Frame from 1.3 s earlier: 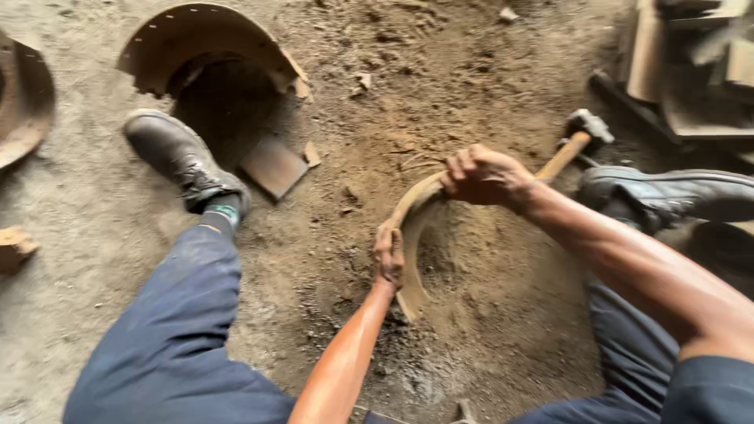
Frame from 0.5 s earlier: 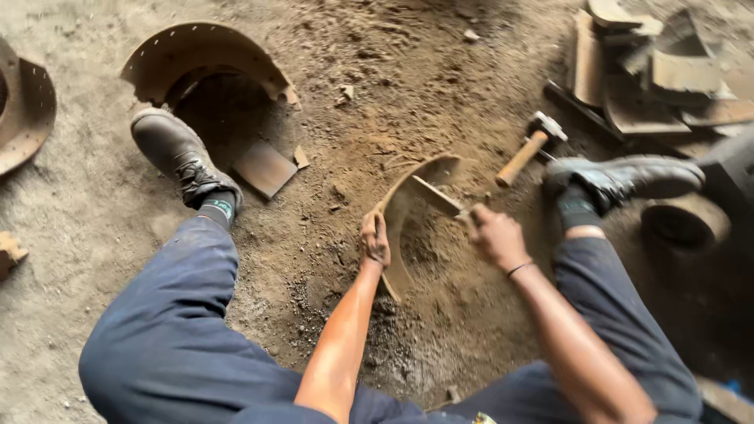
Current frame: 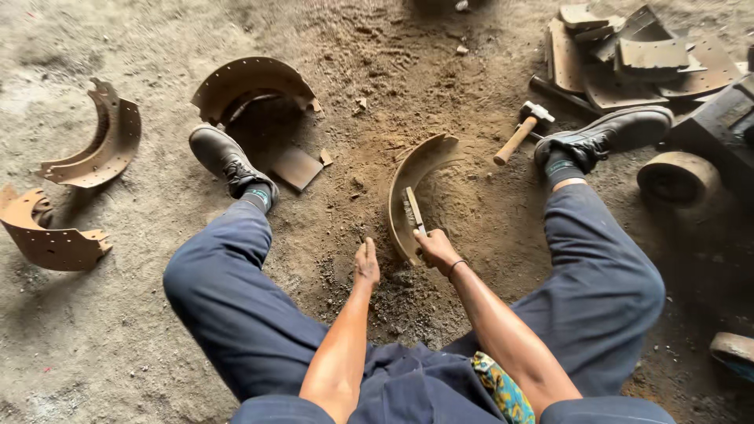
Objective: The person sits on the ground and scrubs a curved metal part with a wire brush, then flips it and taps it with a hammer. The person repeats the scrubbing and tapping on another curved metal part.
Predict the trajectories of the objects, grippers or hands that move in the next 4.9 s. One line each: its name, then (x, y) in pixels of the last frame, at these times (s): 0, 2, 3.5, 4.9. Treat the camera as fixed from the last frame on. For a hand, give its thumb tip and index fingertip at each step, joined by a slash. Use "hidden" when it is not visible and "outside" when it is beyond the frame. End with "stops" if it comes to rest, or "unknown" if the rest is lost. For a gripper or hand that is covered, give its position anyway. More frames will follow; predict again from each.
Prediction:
rusty curved metal brake shoe: (401, 188) (376, 202) (387, 197) (381, 184)
wire brush: (415, 214) (393, 259) (386, 245) (392, 279)
left hand: (367, 233)/(368, 231) (357, 235)/(374, 227) (350, 239)/(372, 232) (361, 181)/(369, 172)
right hand: (411, 230)/(416, 246) (403, 279)/(395, 256) (398, 275)/(397, 253) (397, 281)/(400, 301)

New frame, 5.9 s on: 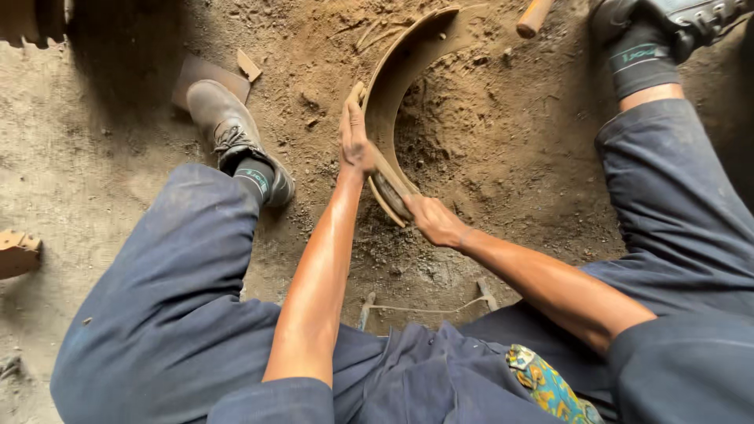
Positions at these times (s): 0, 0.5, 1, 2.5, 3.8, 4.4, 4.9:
wire brush: (392, 186) (412, 204) (398, 200) (400, 87) (413, 67) (441, 33) (439, 26)
left hand: (348, 106)/(356, 81) (347, 99)/(354, 79) (342, 104)/(352, 82) (360, 164)/(382, 151) (350, 163)/(381, 145) stops
right hand: (420, 210)/(423, 219) (427, 224)/(436, 241) (423, 216)/(424, 224) (399, 113)/(399, 93) (427, 73)/(409, 82) (423, 43)/(409, 55) (432, 39)/(420, 35)

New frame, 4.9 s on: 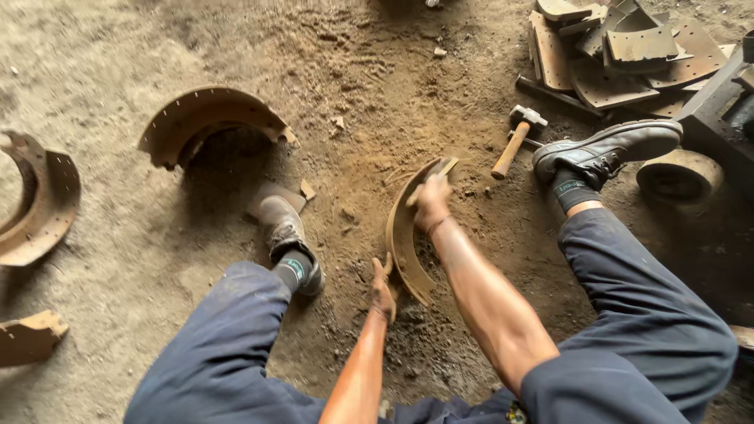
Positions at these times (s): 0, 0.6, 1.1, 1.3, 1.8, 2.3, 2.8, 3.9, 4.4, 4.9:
rusty curved metal brake shoe: (401, 226) (394, 211) (398, 220) (395, 221) (392, 226) (392, 226) (392, 226) (392, 226) (396, 217) (393, 223)
wire brush: (437, 174) (407, 215) (440, 193) (433, 184) (417, 184) (416, 165) (408, 184) (477, 162) (468, 197) (503, 222)
left hand: (372, 261)/(390, 253) (414, 271)/(381, 246) (405, 275)/(381, 246) (407, 277)/(382, 241) (374, 252)/(356, 237) (343, 241)/(342, 233) (326, 242)/(329, 232) (359, 237)/(359, 227) (409, 237)/(379, 222) (398, 214)/(377, 199)
right hand: (433, 182)/(425, 179) (417, 207)/(405, 212) (435, 195)/(424, 200) (443, 180)/(418, 183) (415, 214)/(417, 187) (426, 199)/(422, 175) (427, 220)/(422, 195) (478, 197)/(471, 192) (467, 222)/(465, 203) (511, 258)/(508, 237)

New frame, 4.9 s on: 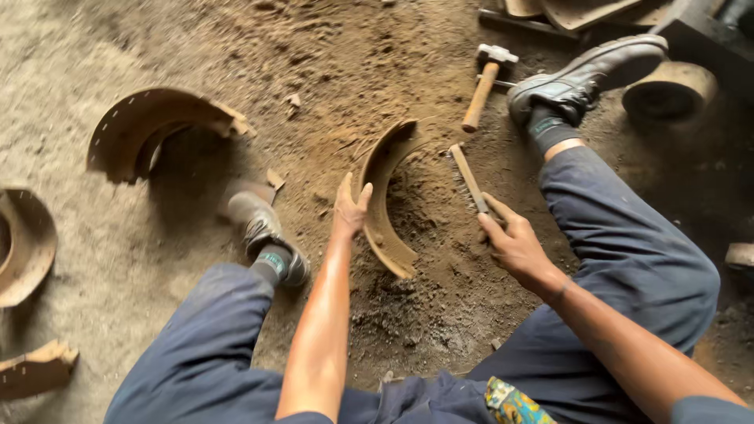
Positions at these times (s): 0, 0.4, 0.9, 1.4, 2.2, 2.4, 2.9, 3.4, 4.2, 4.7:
rusty curved metal brake shoe: (375, 194) (400, 188) (403, 186) (360, 192) (372, 203) (370, 205) (370, 198) (371, 204) stops
wire brush: (469, 183) (532, 150) (556, 159) (472, 181) (394, 204) (399, 186) (390, 209) (386, 234) (393, 249) (382, 231)
left hand: (370, 187)/(349, 173) (433, 230)/(426, 181) (429, 224)/(426, 180) (355, 197)/(349, 189) (351, 203)/(348, 200) (350, 200)/(346, 197) (348, 202)/(346, 198) stops
right hand: (477, 220)/(478, 197) (528, 203)/(532, 174) (553, 201)/(556, 177) (480, 216)/(485, 190) (426, 224)/(401, 206) (420, 218)/(409, 198) (425, 232)/(406, 207) (420, 246)/(406, 233) (436, 246)/(400, 244) (414, 247)/(395, 225)

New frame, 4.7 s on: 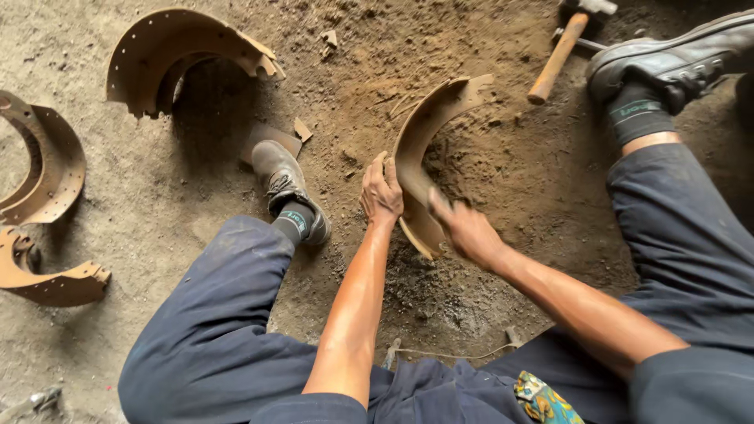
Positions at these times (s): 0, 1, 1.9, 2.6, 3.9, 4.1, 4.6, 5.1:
wire brush: (423, 192) (446, 239) (443, 237) (427, 178) (426, 221) (447, 251) (432, 236) (417, 178)
right hand: (455, 213)/(438, 188) (492, 240)/(458, 234) (491, 242)/(452, 234) (463, 222)/(445, 188) (462, 258)/(447, 223) (464, 280)/(445, 247) (478, 269)/(451, 240) (423, 211)/(416, 188)

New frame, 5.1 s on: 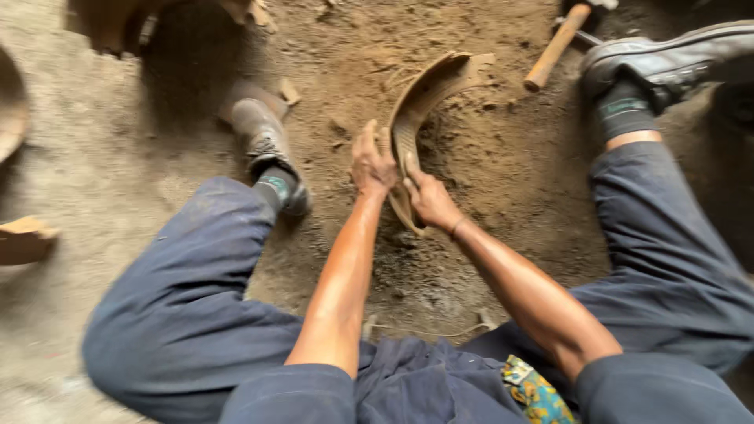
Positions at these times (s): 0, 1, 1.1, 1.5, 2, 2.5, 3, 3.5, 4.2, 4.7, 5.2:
rusty curved metal brake shoe: (404, 132) (403, 140) (401, 138) (402, 145) (397, 144) (404, 139) (404, 133) (402, 133) (483, 148) (430, 132) (407, 126)
wire brush: (408, 157) (424, 229) (413, 216) (435, 239) (432, 242) (442, 104) (455, 91) (439, 223) (605, 66) (615, 67) (470, 128)
left hand: (381, 131)/(371, 121) (383, 129)/(371, 117) (382, 131)/(372, 120) (380, 132)/(370, 120) (377, 132)/(366, 120) (382, 129)/(370, 118) (381, 128)/(369, 119) (380, 130)/(369, 121) (510, 199)/(535, 151) (430, 158)/(407, 119) (387, 137)/(404, 129)
right hand: (411, 190)/(405, 167) (443, 245)/(421, 220) (443, 237)/(422, 210) (446, 250)/(428, 228) (449, 258)/(426, 240) (442, 121)/(446, 101) (466, 132)/(457, 105) (464, 241)/(438, 219) (596, 121)/(612, 76) (586, 129)/(652, 66) (503, 174)/(498, 136)

